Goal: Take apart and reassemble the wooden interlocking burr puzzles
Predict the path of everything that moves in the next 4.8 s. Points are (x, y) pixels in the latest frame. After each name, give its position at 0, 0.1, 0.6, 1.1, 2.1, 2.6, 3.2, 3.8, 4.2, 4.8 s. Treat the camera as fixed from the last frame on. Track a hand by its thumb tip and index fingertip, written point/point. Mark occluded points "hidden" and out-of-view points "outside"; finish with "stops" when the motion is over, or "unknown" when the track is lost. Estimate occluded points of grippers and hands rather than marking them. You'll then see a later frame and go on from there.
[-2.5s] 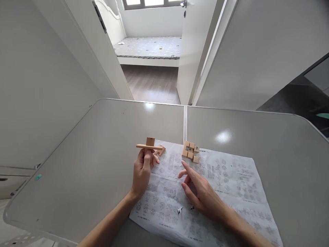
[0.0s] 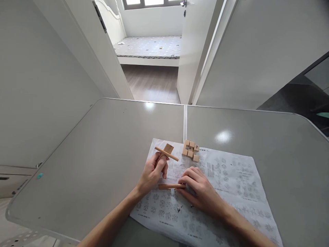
crossed reddish wooden slat puzzle: (167, 152) (167, 152) (170, 154) (172, 155) (176, 160) (178, 163) (183, 162) (183, 163) (184, 165) (184, 168)
flat notched reddish wooden slat: (172, 187) (173, 185) (183, 176) (185, 169) (182, 167) (182, 168) (187, 167) (187, 167) (188, 169) (188, 172)
left hand: (166, 156)/(167, 162) (166, 156)/(167, 161) (167, 157)/(169, 163) (168, 161)/(168, 168) (172, 166)/(170, 173) (176, 171)/(175, 172) (175, 171)/(177, 164) (177, 173)/(178, 168) (178, 176)/(179, 170) (180, 179)/(180, 169)
right hand: (179, 187)/(180, 189) (180, 186)/(181, 187) (190, 175)/(188, 176) (189, 177)/(188, 170) (187, 178)/(183, 166) (187, 179)/(184, 170) (191, 174)/(190, 167) (191, 175)/(190, 167) (191, 176)/(191, 169) (191, 177)/(190, 172)

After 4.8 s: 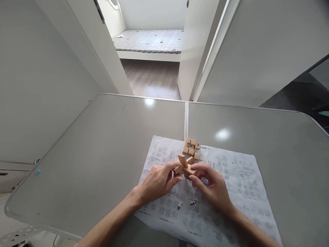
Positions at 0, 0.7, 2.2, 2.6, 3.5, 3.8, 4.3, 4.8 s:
crossed reddish wooden slat puzzle: (185, 166) (228, 159) (249, 160) (252, 159) stops
flat notched reddish wooden slat: (189, 170) (232, 162) (259, 165) (258, 163) stops
pale notched wooden block: (187, 145) (187, 145) (187, 145) (187, 145) (186, 144) (188, 143) (194, 151) (195, 149)
pale notched wooden block: (192, 148) (192, 148) (192, 148) (192, 148) (191, 145) (193, 144) (199, 153) (198, 148)
pale notched wooden block with a mark: (197, 151) (197, 151) (197, 151) (197, 151) (197, 149) (205, 142) (214, 145) (212, 147)
left hand: (181, 177)/(180, 167) (174, 171)/(176, 165) (177, 171)/(179, 170) (177, 169)/(179, 169) (188, 159)/(192, 133) (192, 156)/(196, 139) (196, 166)/(203, 146) (198, 159)/(199, 140)
right hand: (191, 176)/(191, 170) (243, 166)/(238, 164) (274, 170)/(274, 166) (241, 173)/(239, 170) (197, 157)/(199, 142) (203, 148)/(209, 136) (211, 151)/(217, 140) (209, 153)/(215, 142)

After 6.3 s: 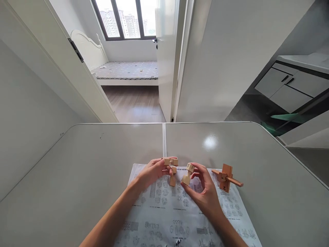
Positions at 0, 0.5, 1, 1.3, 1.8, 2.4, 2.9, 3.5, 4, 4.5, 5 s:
pale notched wooden block: (173, 177) (173, 177) (173, 177) (173, 177) (173, 177) (174, 177) (173, 176) (177, 171) (187, 164) (187, 166) (182, 167)
pale notched wooden block: (171, 162) (177, 176) (168, 158) (166, 155) (168, 156) (170, 159) (171, 160) (168, 157) (176, 166) stops
pale notched wooden block with a mark: (188, 174) (183, 182) (186, 178) (180, 183) (175, 187) (179, 183) (180, 181) (183, 177) (194, 170) (194, 173) (191, 179)
left hand: (164, 160)/(177, 161) (175, 178)/(186, 171) (165, 159)/(173, 155) (164, 157)/(170, 151) (165, 157)/(171, 153) (169, 163)/(173, 155) (171, 165)/(174, 156) (169, 164)/(170, 153) (179, 176)/(176, 159) (178, 178)/(179, 162) (181, 179)/(179, 160)
right hand: (184, 181)/(190, 165) (181, 187)/(188, 170) (181, 185)/(188, 168) (176, 193)/(181, 172) (173, 200)/(174, 177) (176, 194)/(177, 173) (176, 191)/(178, 171) (179, 186)/(182, 169) (190, 177)/(193, 162) (190, 180)/(193, 165) (187, 188)/(188, 168)

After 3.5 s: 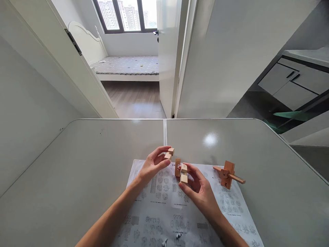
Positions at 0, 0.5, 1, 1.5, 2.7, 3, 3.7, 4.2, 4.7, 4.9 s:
pale notched wooden block: (177, 167) (188, 161) (188, 163) (183, 164) (179, 161) stops
pale notched wooden block: (169, 154) (176, 163) (178, 166) (177, 165) (178, 169) (177, 168) (181, 173) (181, 176) (183, 179) (182, 180)
pale notched wooden block with a mark: (184, 174) (195, 167) (195, 170) (192, 175) (188, 181) stops
left hand: (170, 160)/(171, 149) (180, 172)/(177, 156) (179, 174)/(180, 159) (181, 175)/(180, 156) (180, 175)/(182, 159) (179, 173)/(182, 158) (180, 175)/(186, 166) (180, 177)/(188, 170) (179, 178)/(190, 173) (179, 178)/(191, 174)
right hand: (180, 182)/(182, 166) (191, 173)/(194, 159) (191, 177)/(194, 161) (188, 184)/(189, 165) (185, 190)/(185, 168) (185, 186)/(187, 166) (180, 187)/(187, 171) (180, 186)/(189, 174) stops

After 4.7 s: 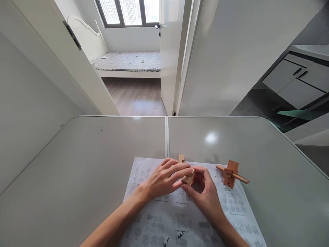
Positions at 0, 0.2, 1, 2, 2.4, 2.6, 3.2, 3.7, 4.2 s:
left hand: (181, 176)/(192, 171) (180, 177)/(193, 173) (187, 180)/(190, 166) (188, 187)/(191, 167) (187, 190)/(190, 167) (188, 190)/(190, 167) (187, 193)/(190, 167) (187, 181)/(188, 169) (185, 176)/(188, 168)
right hand: (182, 183)/(190, 172) (182, 183)/(190, 172) (191, 175)/(188, 169) (190, 176)/(188, 172) (189, 177)/(192, 176) stops

